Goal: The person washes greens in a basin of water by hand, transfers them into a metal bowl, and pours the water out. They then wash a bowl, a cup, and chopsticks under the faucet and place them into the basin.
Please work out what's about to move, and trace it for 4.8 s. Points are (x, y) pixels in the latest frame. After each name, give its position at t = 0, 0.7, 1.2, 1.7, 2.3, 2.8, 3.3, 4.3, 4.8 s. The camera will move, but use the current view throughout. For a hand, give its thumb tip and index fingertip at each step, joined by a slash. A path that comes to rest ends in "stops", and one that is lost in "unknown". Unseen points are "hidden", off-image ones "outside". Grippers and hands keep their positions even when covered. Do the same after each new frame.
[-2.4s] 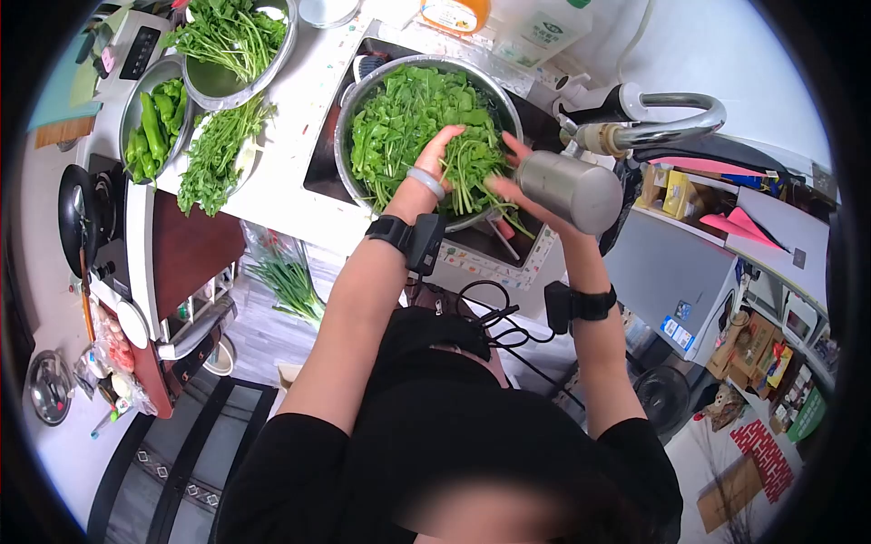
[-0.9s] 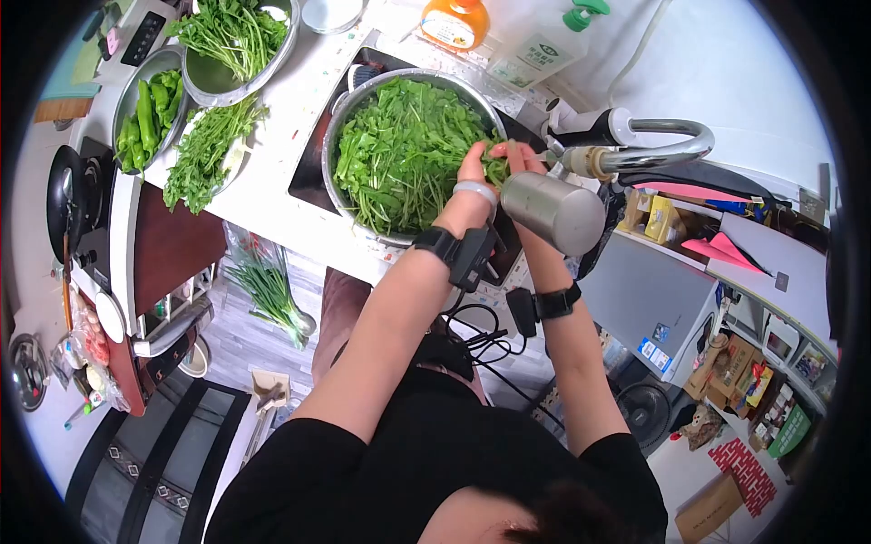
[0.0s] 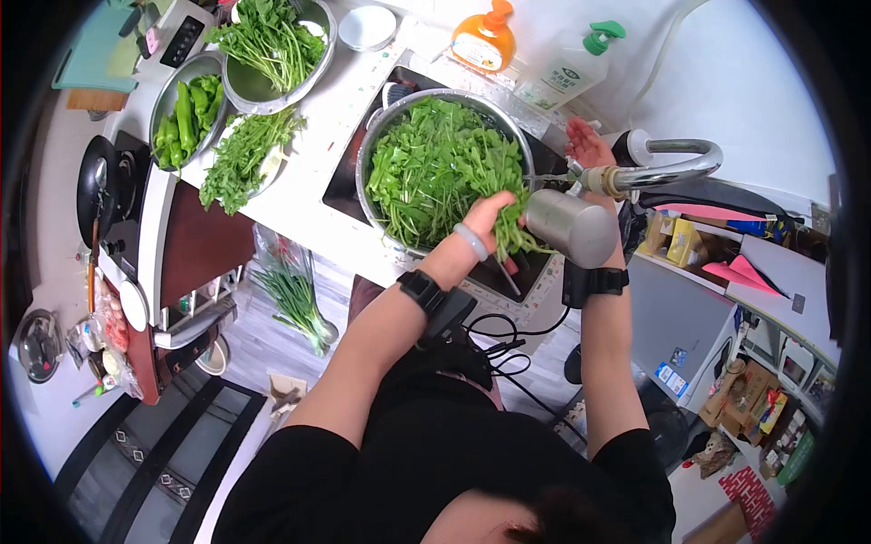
bunch of leafy greens: (501, 190) (475, 165) (482, 200) (462, 197) (447, 201) (448, 178) (315, 39) (281, 29) (281, 29)
left hand: (514, 200)/(524, 203) (454, 225)/(463, 180) (421, 221)/(456, 183) (411, 202)/(438, 176) (381, 200)/(423, 171) (361, 204)/(400, 162) (273, 124)/(254, 67) (310, 105)/(308, 90) (384, 174)/(389, 162)
right hand: (587, 131)/(576, 121) (530, 169)/(506, 159) (503, 237)/(503, 223) (506, 195)/(492, 182) (519, 178)/(494, 166) (507, 170)/(484, 158) (507, 182)/(485, 172) (455, 182)/(485, 180) (467, 183)/(487, 166)

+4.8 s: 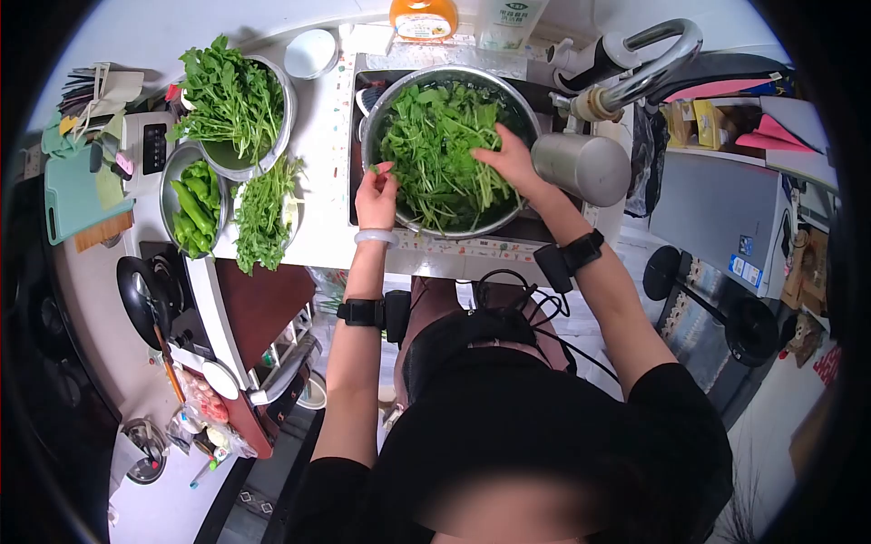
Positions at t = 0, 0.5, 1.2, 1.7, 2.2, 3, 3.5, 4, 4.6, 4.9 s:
bunch of leafy greens: hidden hidden hidden hidden (477, 152) (487, 136) (493, 113) (492, 111) (501, 141) (495, 150)
left hand: (392, 178)/(392, 166) (426, 184)/(419, 179) (466, 164)/(452, 163) (480, 141)/(443, 150) (481, 138)/(490, 140) (469, 120)/(495, 116) (498, 108)/(521, 99) (511, 94)/(537, 93) (519, 136)/(542, 141) (512, 157)/(531, 160)
right hand: (473, 154)/(485, 128) (471, 161)/(493, 127) (481, 167)/(501, 130) (478, 154)/(492, 132) (517, 148)/(515, 113) (551, 65)/(558, 40) (514, 109)/(510, 91) (545, 109)/(538, 95) (569, 55)/(562, 62) (576, 52)/(565, 49)

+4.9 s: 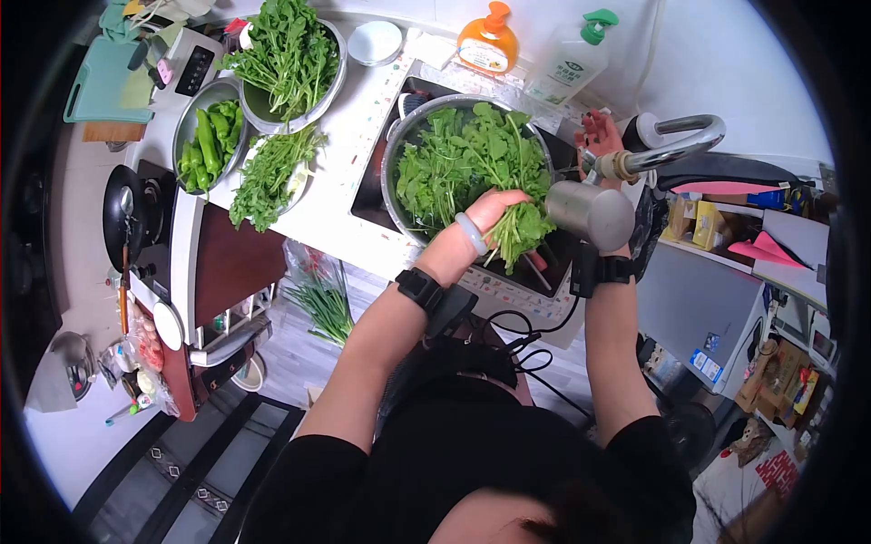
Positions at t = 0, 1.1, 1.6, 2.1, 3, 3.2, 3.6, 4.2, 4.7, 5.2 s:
bunch of leafy greens: (514, 184) (470, 180) (466, 175) (471, 187) (479, 164) (468, 92) outside (302, 44) stops
left hand: (528, 195)/(543, 203) (467, 198)/(473, 202) (463, 188)/(481, 196) (487, 194)/(499, 199) (482, 205)/(482, 179) (459, 163)/(453, 124) (280, 18)/(278, 5) (305, 100)/(268, 94) (287, 101)/(284, 96) (401, 111)/(410, 104)
right hand: (611, 122)/(602, 117) (533, 147)/(542, 121) (545, 176)/(558, 154) (556, 229)/(557, 214) (549, 238)/(551, 222) (546, 236)/(548, 221) (543, 234)/(544, 218) (541, 239)/(542, 227) (543, 244)/(543, 231) (492, 200)/(518, 184)

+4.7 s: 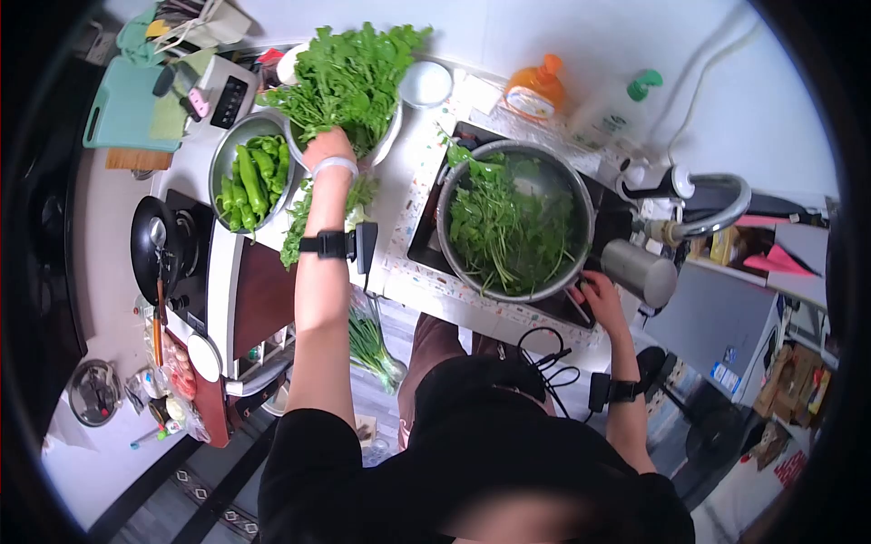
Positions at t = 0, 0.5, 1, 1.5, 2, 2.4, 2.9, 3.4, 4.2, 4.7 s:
bunch of leafy greens: (504, 224) (502, 218) (511, 221) (512, 207) (515, 208) (518, 209) (528, 208) (522, 200) (555, 224) (562, 209)
left hand: (342, 145)/(337, 140) (455, 158)/(462, 151) (473, 220)/(468, 215) (502, 250)/(491, 220) (499, 238)/(481, 222) (498, 271)/(490, 245) (503, 262)/(486, 228) (510, 206)/(482, 226) (549, 218)/(561, 217) (558, 191)/(574, 191)
right hand: (587, 284)/(586, 272) (538, 243)/(560, 225) (534, 233)/(541, 215) (521, 242)/(547, 206) (528, 235)/(535, 213) (530, 247)/(536, 213) (532, 264)/(540, 247) (534, 223)/(559, 204) (634, 196)/(643, 177) (625, 215)/(627, 200)

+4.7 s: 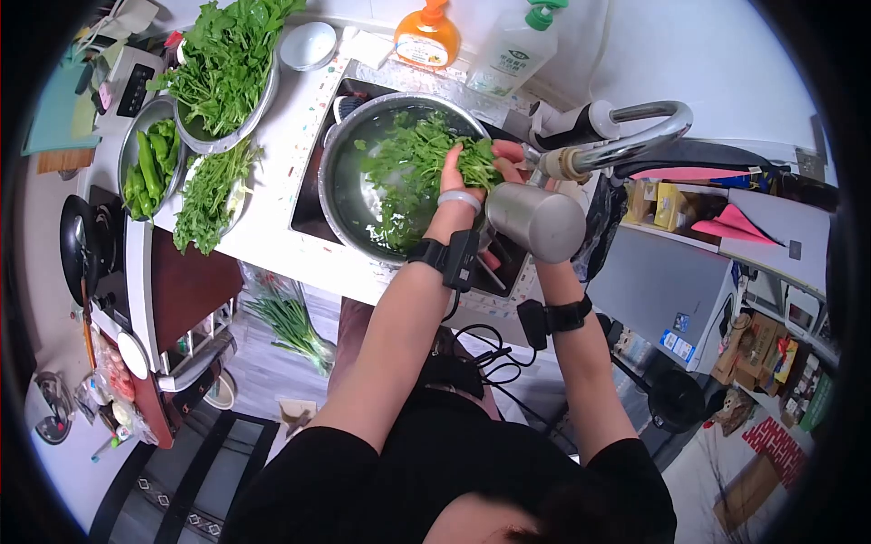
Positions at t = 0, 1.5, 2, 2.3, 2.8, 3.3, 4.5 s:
bunch of leafy greens: (446, 156) (446, 162) (446, 156) (453, 158) (455, 157) (460, 194) (415, 213)
left hand: (455, 143)/(475, 142) (480, 157)/(499, 158) (449, 135)/(472, 128) (475, 137)/(498, 131) (479, 153)/(500, 149) (482, 186)/(501, 192) (426, 228)/(442, 225)
right hand: (533, 162)/(533, 144) (537, 148)/(535, 141) (492, 142)/(492, 124) (528, 150)/(520, 136) (536, 147)/(519, 138) (564, 108)/(547, 110) (492, 190)/(483, 182)

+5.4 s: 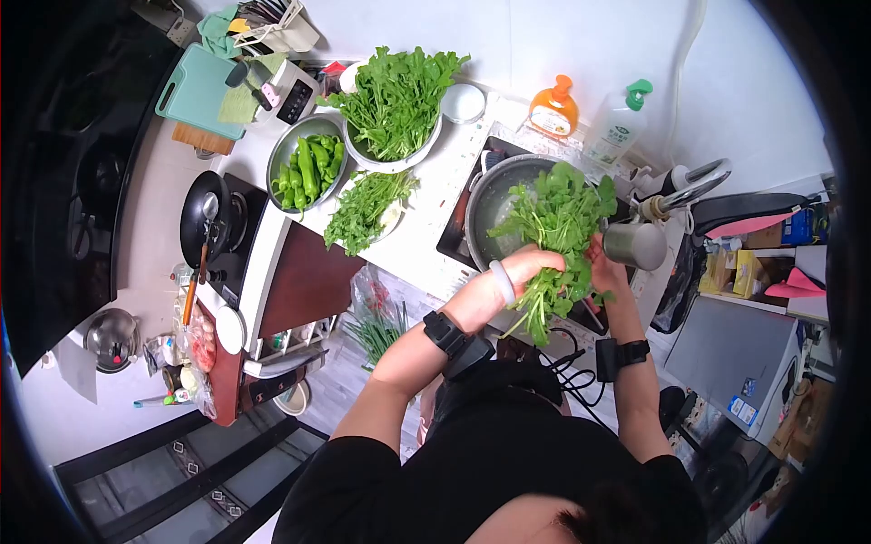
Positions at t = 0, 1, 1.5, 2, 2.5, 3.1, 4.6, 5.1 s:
bunch of leafy greens: (558, 238) (538, 190) (365, 67) (398, 93) (401, 97) stops
small handful of green leaves: hidden hidden (541, 246) (541, 246) (541, 246) (543, 252) (488, 209) (511, 212)
left hand: (563, 266)/(572, 264) (526, 247)/(537, 226) (406, 106)/(389, 85) (407, 148)/(381, 128) (404, 156)/(399, 143) (541, 237)/(516, 223) (507, 219)/(502, 211) (520, 223)/(518, 207)
right hand: (605, 237)/(595, 233) (589, 239)/(582, 235) (586, 242)/(581, 239) (588, 247)/(584, 245) (573, 234)/(573, 232) (555, 277)/(555, 249) (523, 216)/(511, 214) (555, 229)/(549, 208)

